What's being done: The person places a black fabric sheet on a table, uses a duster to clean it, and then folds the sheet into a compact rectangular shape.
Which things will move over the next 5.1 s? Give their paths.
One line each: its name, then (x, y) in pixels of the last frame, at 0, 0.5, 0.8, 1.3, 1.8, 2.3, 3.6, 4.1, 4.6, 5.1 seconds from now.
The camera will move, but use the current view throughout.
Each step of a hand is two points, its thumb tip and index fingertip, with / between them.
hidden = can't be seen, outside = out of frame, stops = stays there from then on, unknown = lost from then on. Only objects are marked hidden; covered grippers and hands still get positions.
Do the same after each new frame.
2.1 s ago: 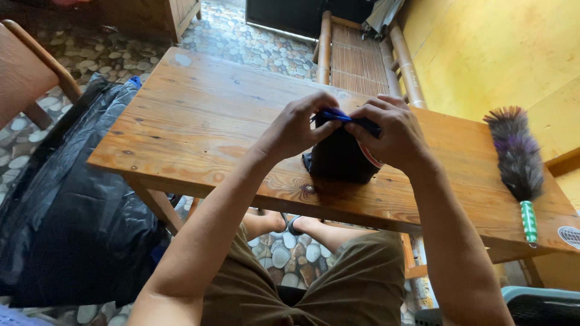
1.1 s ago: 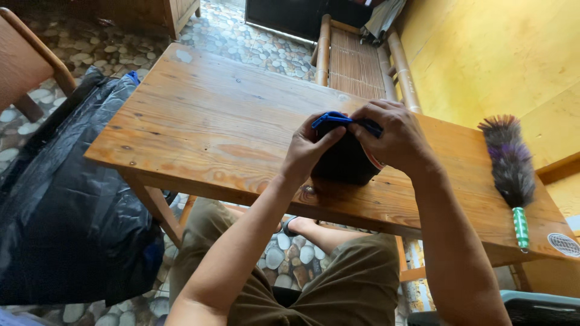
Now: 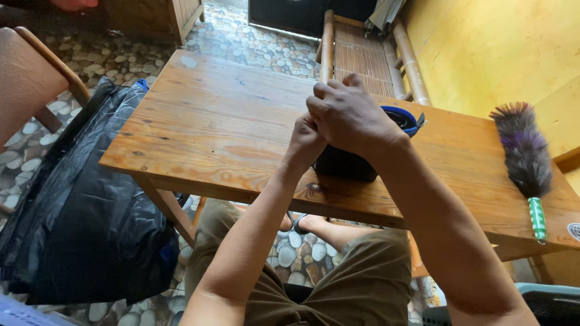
black pouch with blue zipper: (353, 152) (351, 153) (353, 152) (354, 147) (356, 144) (356, 142) (340, 143) (337, 141) stops
left hand: (335, 124)/(337, 122) (340, 124)/(339, 123) (345, 126)/(342, 118) (340, 128)/(344, 115) (332, 120)/(334, 115) (331, 112)/(331, 109) (336, 122)/(332, 118) (334, 123)/(327, 82) (335, 118)/(328, 95) (332, 120)/(328, 104)
right hand: (320, 125)/(319, 118) (321, 133)/(331, 128) (331, 116)/(332, 106) (332, 107)/(324, 94) (340, 105)/(331, 95) (352, 103)/(347, 90) (351, 131)/(356, 127) (352, 121)/(352, 116) (347, 118)/(347, 112) (348, 118)/(342, 110)

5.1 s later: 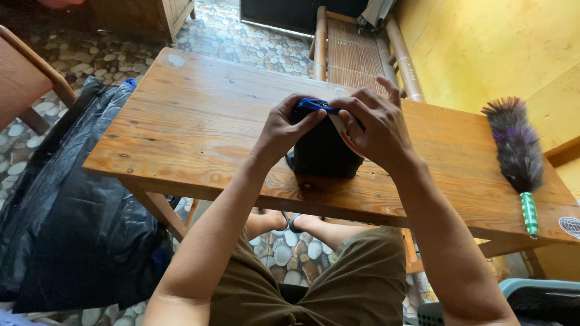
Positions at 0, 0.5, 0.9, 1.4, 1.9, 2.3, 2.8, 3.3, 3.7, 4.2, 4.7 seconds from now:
left hand: (323, 119)/(319, 103) (324, 120)/(319, 104) (322, 120)/(316, 105) (323, 117)/(314, 107) (313, 112)/(313, 106) (308, 118)/(308, 109) (307, 114)/(310, 109) (318, 119)/(314, 108) (313, 122)/(309, 113) (309, 117)/(307, 115) (296, 110)/(295, 108)
right hand: (339, 118)/(332, 109) (336, 123)/(330, 114) (327, 115)/(334, 112) (326, 113)/(331, 101) (300, 109)/(304, 104) (309, 98)/(318, 100) (318, 97)/(326, 102) (321, 96)/(328, 100) (304, 106)/(311, 107) (325, 99)/(335, 103) (327, 129)/(330, 109)

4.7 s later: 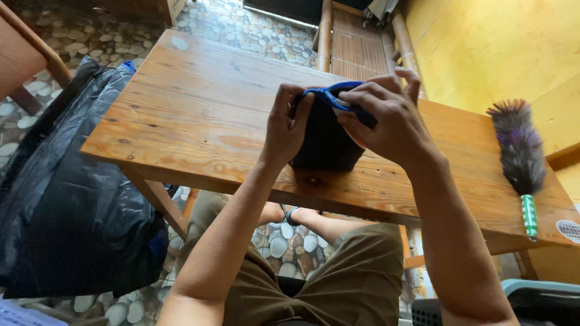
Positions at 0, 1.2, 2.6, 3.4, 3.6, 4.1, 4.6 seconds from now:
left hand: (307, 101)/(305, 100) (311, 104)/(310, 99) (329, 122)/(328, 102) (328, 124)/(322, 108) (330, 124)/(322, 108) (332, 123)/(324, 111) (332, 117)/(331, 102)
right hand: (339, 123)/(343, 102) (337, 114)/(340, 111) (337, 121)/(343, 104) (336, 126)/(349, 115) (336, 126)/(349, 116) (335, 126)/(342, 114) (334, 119)/(339, 111)

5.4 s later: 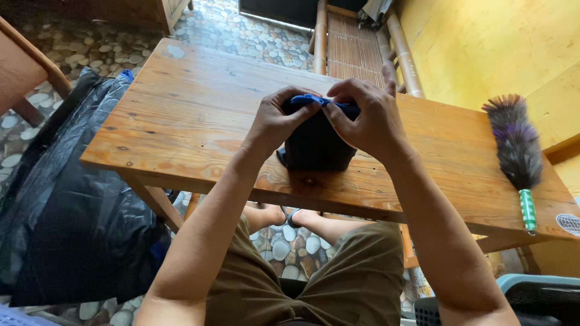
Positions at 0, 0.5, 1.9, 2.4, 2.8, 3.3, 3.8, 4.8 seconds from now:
black pouch with blue zipper: (320, 136) (317, 134) (305, 124) (307, 126) (311, 129) (319, 130) (323, 130) (338, 130)
left hand: (322, 110)/(318, 99) (322, 110)/(317, 102) (292, 96)/(296, 89) (298, 99)/(297, 91) (333, 122)/(322, 99) (350, 138)/(331, 104) (345, 133)/(338, 103) (326, 104)/(319, 110)
right hand: (326, 113)/(328, 101) (314, 104)/(320, 100) (357, 90)/(352, 84) (342, 111)/(346, 95) (345, 100)/(344, 90) (360, 97)/(362, 94) (354, 117)/(351, 89) (364, 122)/(361, 126)

